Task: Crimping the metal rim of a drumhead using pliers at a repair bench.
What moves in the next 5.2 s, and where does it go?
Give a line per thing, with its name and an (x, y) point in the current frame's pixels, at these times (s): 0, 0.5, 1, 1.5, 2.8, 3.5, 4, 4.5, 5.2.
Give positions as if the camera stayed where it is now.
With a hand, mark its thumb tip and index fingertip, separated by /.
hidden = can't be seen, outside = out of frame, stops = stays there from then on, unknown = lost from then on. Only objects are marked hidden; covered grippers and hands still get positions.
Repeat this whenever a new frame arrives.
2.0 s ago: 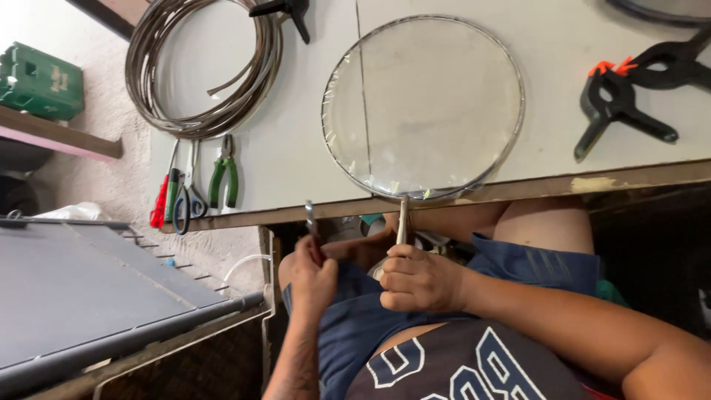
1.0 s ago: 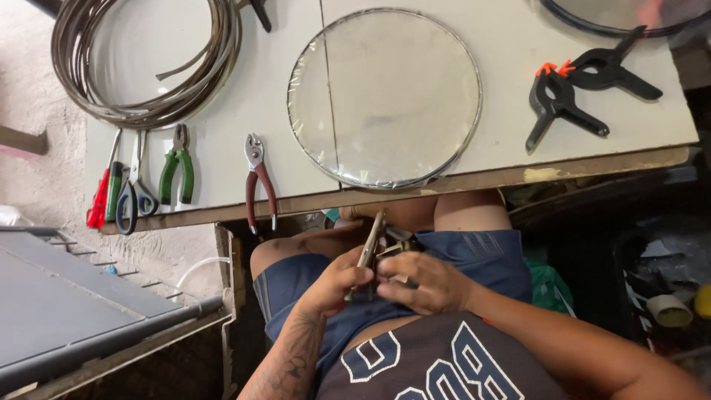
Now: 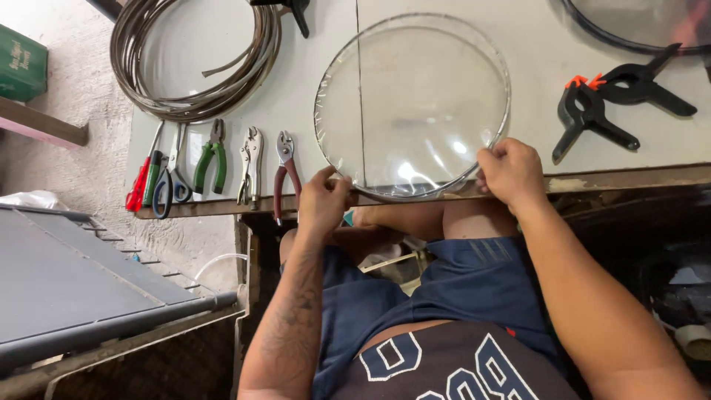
clear drumhead with metal rim: (412, 107) (375, 131) (285, 171) (402, 100) (398, 125) stops
left hand: (351, 178)/(336, 169) (359, 227)/(350, 202) (361, 229)/(358, 210) (358, 237)/(355, 222) (334, 257)/(318, 244) (335, 266)/(319, 252) (290, 244)/(264, 247) (290, 272)/(291, 263) (253, 193)/(238, 183)
right hand: (471, 159)/(481, 169) (372, 297)/(376, 280) (343, 325)/(332, 328) (424, 207)/(442, 183) (359, 223)/(353, 204) (358, 273)/(357, 235) (504, 289)/(505, 262) (516, 241)/(518, 215) (505, 250)/(516, 232)

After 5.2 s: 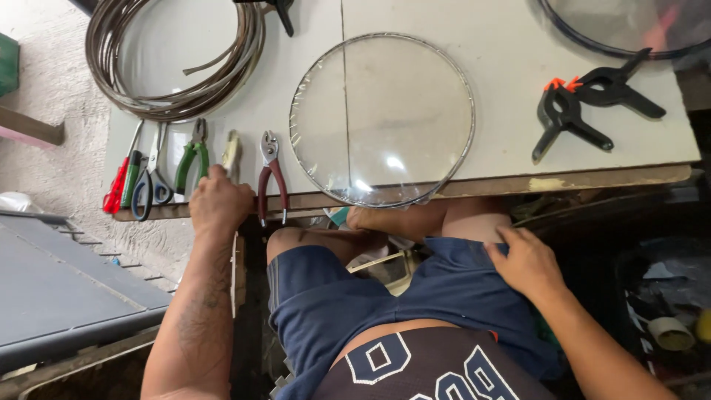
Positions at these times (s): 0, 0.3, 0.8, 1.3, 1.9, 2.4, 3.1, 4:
silver locking pliers: (230, 164) (216, 179) (346, 271) (409, 255) (382, 267) (350, 264) (355, 263) (361, 260)
left hand: (237, 191)/(222, 181) (245, 209)/(240, 212) (366, 291)/(364, 266) (400, 281)/(407, 238) (394, 311)/(385, 243) (374, 307)/(367, 256) (373, 309)/(373, 267) (374, 308)/(372, 257)
right hand: (488, 245)/(498, 228) (429, 248)/(429, 234) (387, 261)/(376, 241) (392, 266)/(397, 229) (387, 255)/(374, 236) (399, 222)/(391, 213) (395, 199)/(403, 199) (376, 201)/(384, 206)

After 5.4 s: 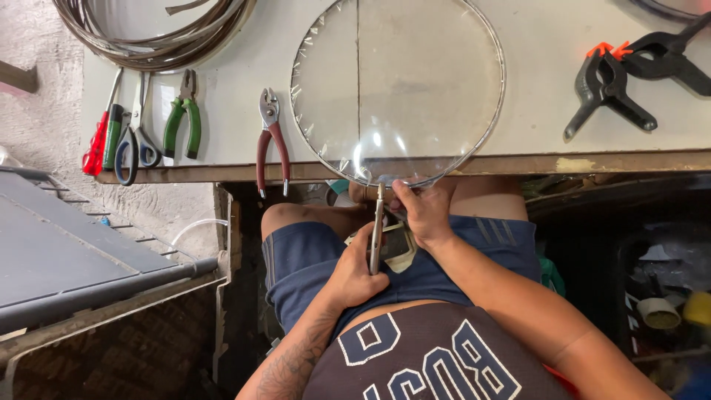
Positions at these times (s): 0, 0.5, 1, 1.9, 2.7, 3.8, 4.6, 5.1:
left hand: (382, 276)/(379, 220) (385, 275)/(380, 219) (383, 275)/(382, 222) (384, 274)/(385, 241) (386, 275)/(388, 251) (387, 270)/(389, 234) (383, 272)/(386, 250) (386, 276)/(388, 250)

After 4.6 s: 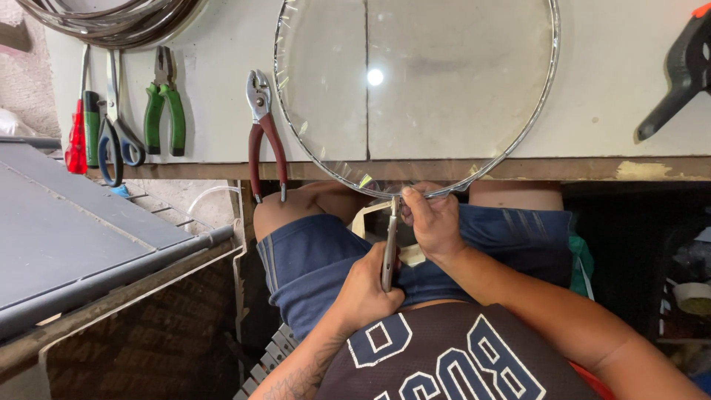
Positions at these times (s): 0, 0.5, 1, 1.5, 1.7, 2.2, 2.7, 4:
silver locking pliers: (390, 243) (391, 245) (390, 246) (391, 245) (390, 246) (392, 251) (393, 260) (263, 195)
left hand: (392, 292)/(395, 266) (395, 293)/(399, 263) (396, 294)/(398, 268) (395, 293)/(398, 273) (395, 291)/(397, 272) (399, 290)/(399, 270) (403, 296)/(399, 278) (296, 226)/(268, 197)

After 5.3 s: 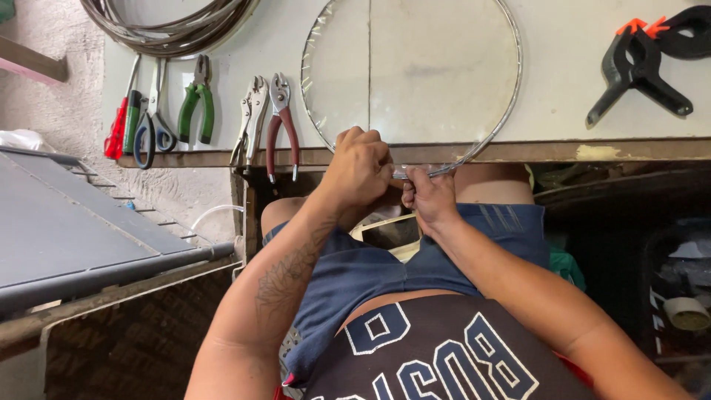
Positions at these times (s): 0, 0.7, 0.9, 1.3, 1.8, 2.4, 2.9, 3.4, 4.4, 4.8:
silver locking pliers: (251, 122) (251, 122) (251, 122) (250, 118) (198, 138) (356, 266) (348, 242) (389, 227) (392, 221) (392, 221)
left hand: (390, 170)/(381, 167) (387, 168)/(382, 166) (354, 157)/(348, 142) (256, 153)/(244, 130) (233, 172)/(232, 153) (332, 293)/(359, 279) (342, 305)/(362, 244) (390, 273)/(385, 207) (396, 266)/(388, 203) (397, 262)/(390, 205)

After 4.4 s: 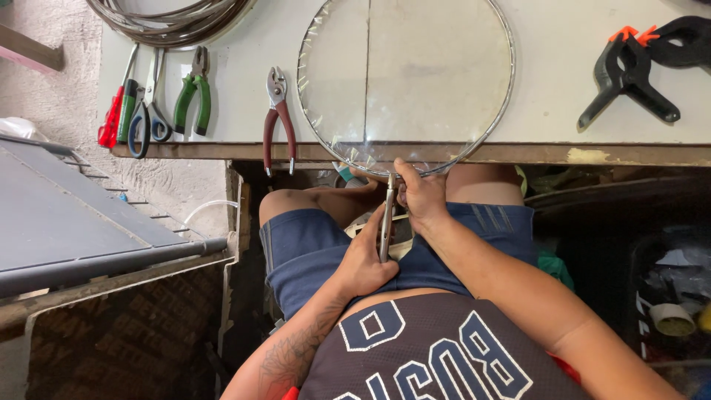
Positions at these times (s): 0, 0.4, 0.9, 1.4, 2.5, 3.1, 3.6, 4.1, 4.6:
clear drumhead with metal rim: (405, 73) (406, 74) (405, 73) (406, 65) (417, 62) (422, 66) (418, 68) stops
silver locking pliers: (388, 218) (388, 218) (384, 216) (378, 210) (370, 197) (376, 203) (372, 202) (366, 203) (366, 203)
red-handled slip-joint pliers: (278, 116) (278, 116) (278, 116) (278, 116) (336, 201) (349, 202) (343, 200) (346, 205) (352, 205)
left hand: (390, 263)/(385, 200) (392, 259)/(386, 203) (388, 256)/(387, 222) (389, 238)/(387, 227) (349, 220)/(357, 216) (352, 223)/(374, 203) (347, 218)/(349, 223) (346, 227)/(368, 213) (353, 219)/(363, 219)
right hand: (396, 162)/(405, 175) (396, 160)/(403, 173) (401, 191)/(403, 207) (376, 272)/(344, 275) (332, 290)/(331, 296) (335, 300)/(343, 305) (337, 298)/(340, 305) (332, 306)/(329, 309) (331, 305)/(329, 308)

